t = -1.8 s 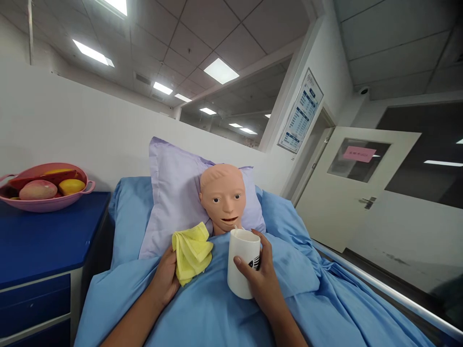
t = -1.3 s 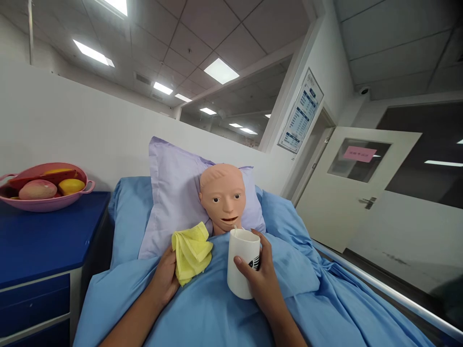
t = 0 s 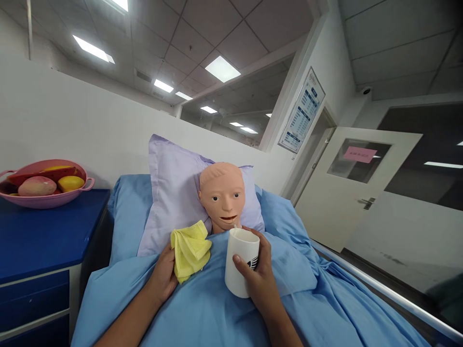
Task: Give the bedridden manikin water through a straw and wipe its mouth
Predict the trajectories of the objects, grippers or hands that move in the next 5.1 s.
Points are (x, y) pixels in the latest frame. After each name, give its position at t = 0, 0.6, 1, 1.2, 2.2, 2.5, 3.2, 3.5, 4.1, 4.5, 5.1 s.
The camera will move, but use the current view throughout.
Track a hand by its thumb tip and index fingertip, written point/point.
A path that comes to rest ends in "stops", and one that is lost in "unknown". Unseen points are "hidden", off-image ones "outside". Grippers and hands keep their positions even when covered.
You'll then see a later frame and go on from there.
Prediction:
right hand: (238, 252)/(250, 231) (238, 250)/(252, 230) (236, 252)/(251, 231) (234, 255)/(248, 231) (236, 250)/(255, 231) (239, 246)/(245, 235) (233, 255)/(243, 239) (235, 253)/(243, 238) (239, 247)/(244, 237) (239, 242)/(242, 233) (236, 252)/(243, 239)

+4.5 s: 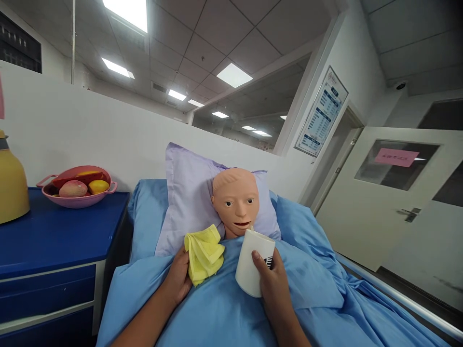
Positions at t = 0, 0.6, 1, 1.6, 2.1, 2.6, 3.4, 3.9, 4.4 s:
white mug with straw: (255, 263) (255, 269) (266, 271) (272, 269) stops
yellow cloth: (203, 254) (204, 253) (206, 255) (259, 224) (243, 247) (234, 238) (244, 227) (257, 229) (237, 238)
left hand: (201, 248)/(203, 240) (203, 246)/(206, 238) (210, 258)/(207, 245) (263, 234)/(271, 228) (244, 258)/(251, 251) (237, 247)/(246, 241) (245, 242)/(256, 237) (252, 238)/(262, 238) (225, 248)/(242, 252)
right hand: (254, 248)/(257, 240) (251, 258)/(258, 246) (261, 259)/(274, 247) (277, 252)/(280, 247) (274, 251)/(275, 246) (274, 250)/(275, 247) (272, 252)/(276, 247) stops

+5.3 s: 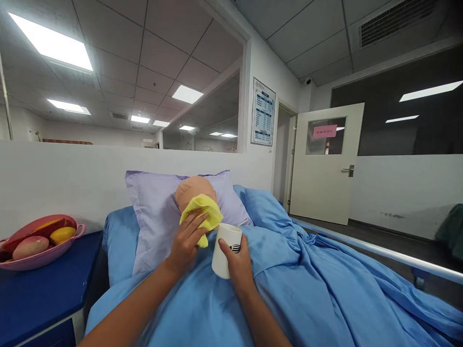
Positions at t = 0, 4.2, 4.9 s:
white mug with straw: (226, 251) (218, 264) (218, 264)
yellow cloth: (203, 214) (169, 308) (171, 313)
left hand: (199, 232)/(210, 232) (148, 336)/(160, 309) (148, 342)/(160, 311)
right hand: (222, 238)/(230, 231) (216, 245)/(217, 242) (215, 247)/(217, 240)

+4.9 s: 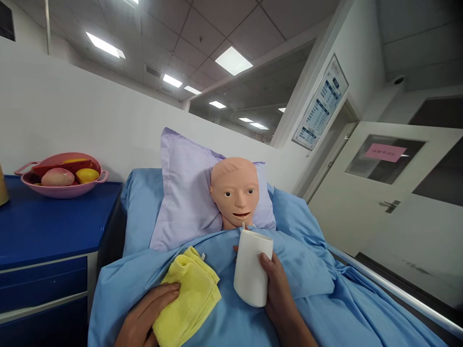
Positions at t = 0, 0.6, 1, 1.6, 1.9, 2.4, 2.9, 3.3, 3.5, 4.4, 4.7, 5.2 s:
white mug with straw: (253, 268) (252, 269) (253, 268) (252, 268) (252, 268) (253, 270) (252, 268) (252, 269) (251, 268) (251, 269) (255, 270) (263, 269)
yellow cloth: (187, 296) (187, 296) (188, 295) (187, 294) (187, 294) (188, 294) (188, 293) (188, 293) (187, 293) (188, 292) (194, 289) (216, 207)
left hand: (159, 315)/(177, 291) (161, 315)/(179, 292) (161, 313)/(180, 292) (162, 314)/(180, 293) (163, 314)/(180, 292) (164, 315)/(180, 293) (166, 315)/(180, 293) (166, 316)/(179, 293) (166, 315)/(179, 293) (169, 315)/(181, 290) (180, 298)/(189, 277) (208, 221)/(205, 196)
right hand: (258, 250)/(251, 237) (258, 251)/(249, 237) (257, 250)/(250, 235) (257, 250)/(250, 237) (258, 251)/(250, 239) (257, 251)/(250, 239) (256, 250)/(249, 239) (256, 251)/(249, 240) (256, 250)/(249, 240) (254, 254)/(251, 242) (257, 257)/(258, 245) (267, 254)/(269, 244)

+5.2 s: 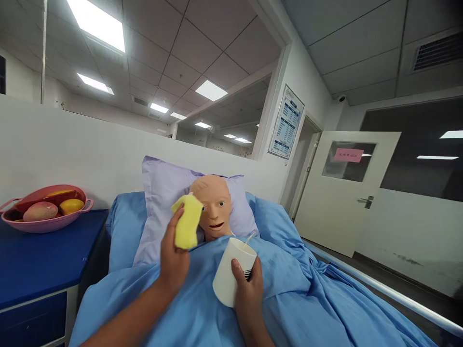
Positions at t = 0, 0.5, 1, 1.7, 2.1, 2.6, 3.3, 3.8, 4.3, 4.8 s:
yellow cloth: (187, 221) (220, 228) (215, 237) (212, 241) (214, 241) (228, 232) (223, 234) (236, 226) (216, 234) (219, 225)
left hand: (181, 234)/(177, 212) (218, 244)/(226, 235) (211, 247)/(224, 235) (210, 243)/(220, 230) (219, 251)/(230, 244) (220, 227)/(229, 222) (215, 240)/(221, 239) (232, 228)/(236, 222) (222, 251)/(219, 254) (222, 244)/(226, 243)

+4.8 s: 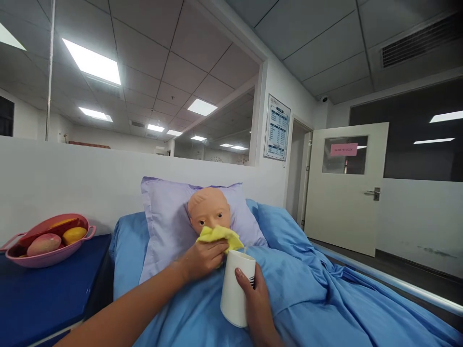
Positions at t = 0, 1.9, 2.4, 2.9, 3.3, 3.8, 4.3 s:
white mug with straw: (237, 287) hidden (49, 274) (63, 265) (49, 270) (54, 271) (56, 269)
yellow cloth: (220, 238) outside (1, 315) (14, 293) (15, 299) (16, 300) (2, 302)
left hand: (225, 257)/(229, 255) outside outside outside/(8, 271) outside/(18, 283) outside/(22, 281) (22, 303)/(44, 279)

